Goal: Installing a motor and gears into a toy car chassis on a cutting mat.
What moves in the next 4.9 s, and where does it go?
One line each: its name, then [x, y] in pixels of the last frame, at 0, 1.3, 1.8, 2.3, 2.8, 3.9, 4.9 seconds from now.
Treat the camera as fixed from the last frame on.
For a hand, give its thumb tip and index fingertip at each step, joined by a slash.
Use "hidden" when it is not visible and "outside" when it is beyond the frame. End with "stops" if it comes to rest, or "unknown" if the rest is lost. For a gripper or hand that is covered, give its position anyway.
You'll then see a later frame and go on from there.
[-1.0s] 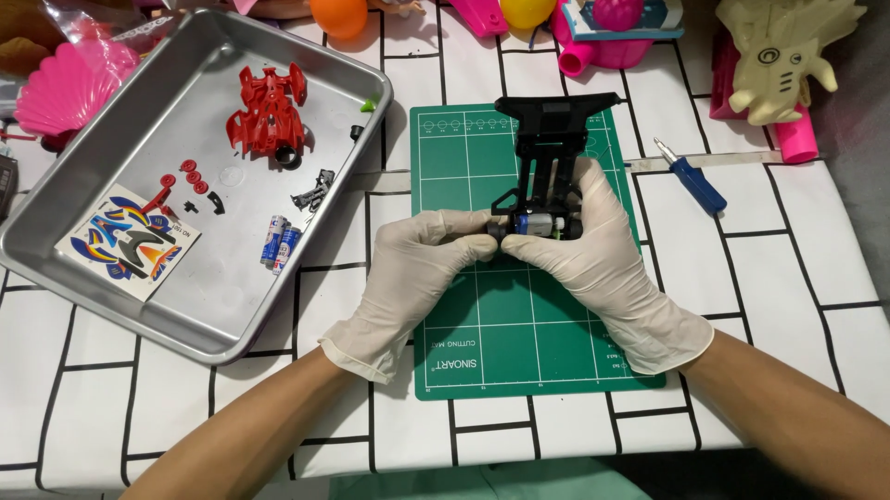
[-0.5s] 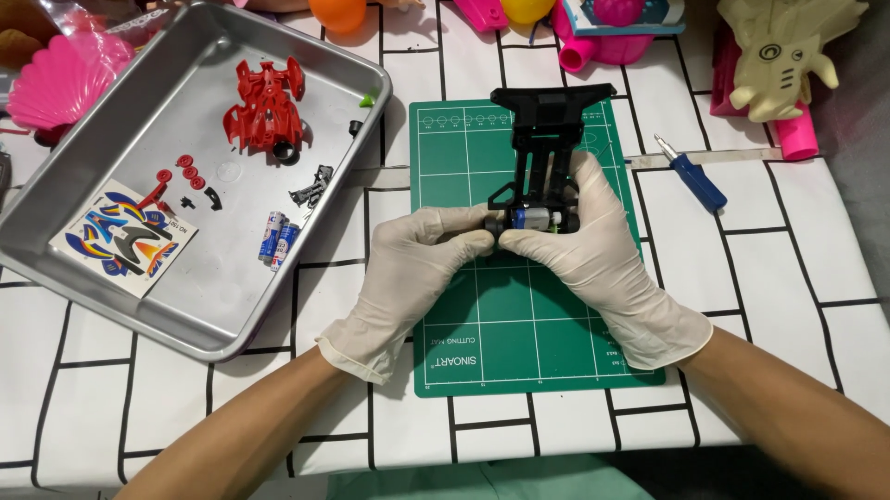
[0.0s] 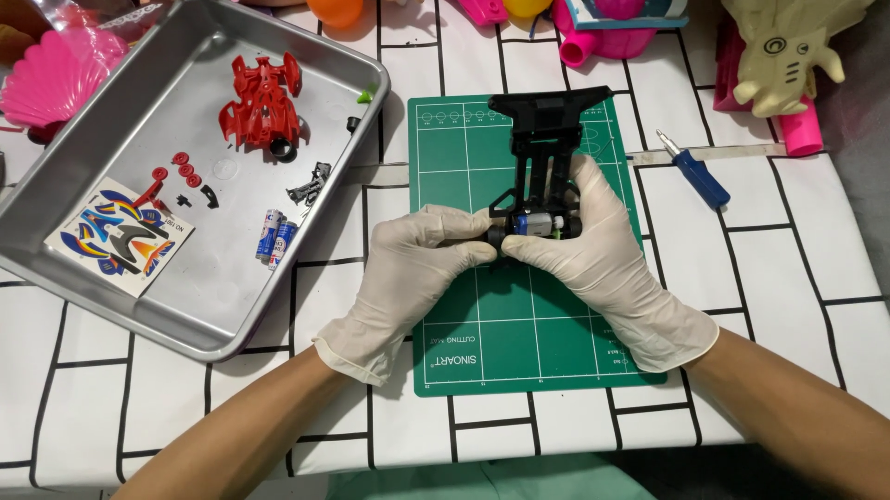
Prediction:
left hand: [500, 253]/[490, 214] [498, 246]/[490, 214] [502, 236]/[493, 201] [503, 234]/[495, 202] [500, 243]/[487, 210] [503, 248]/[489, 215] [497, 262]/[490, 230]
right hand: [493, 239]/[531, 173] [498, 235]/[530, 172] [499, 231]/[530, 165] [523, 180]/[519, 164] [525, 187]/[515, 169] [491, 250]/[522, 183] [493, 252]/[524, 179]

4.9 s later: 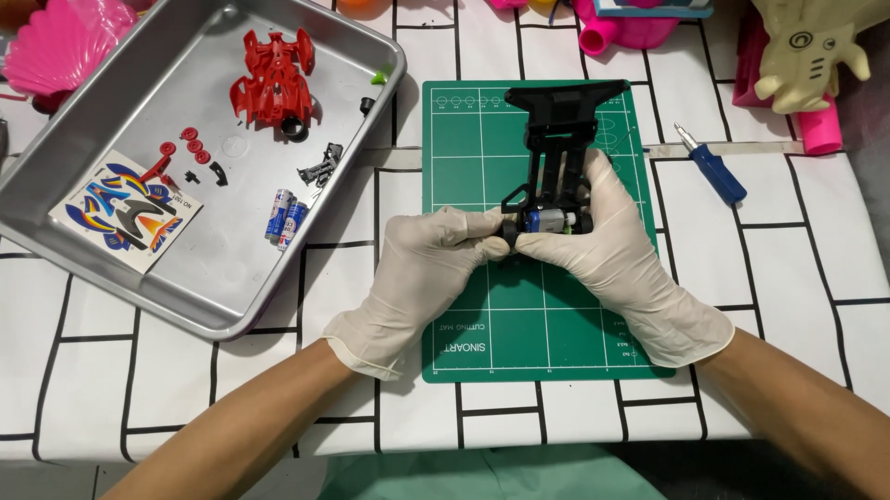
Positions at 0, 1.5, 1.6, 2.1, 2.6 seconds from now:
black toy car chassis with motor: [556, 169] [549, 165] [547, 164] [526, 183] [519, 200]
left hand: [510, 251]/[504, 218] [514, 244]/[503, 206] [518, 243]/[506, 207] [502, 216]/[498, 201] [493, 223]/[494, 207]
right hand: [508, 240]/[542, 167] [509, 244]/[528, 171] [509, 248]/[527, 169] [513, 244]/[513, 175] [540, 222]/[539, 172]

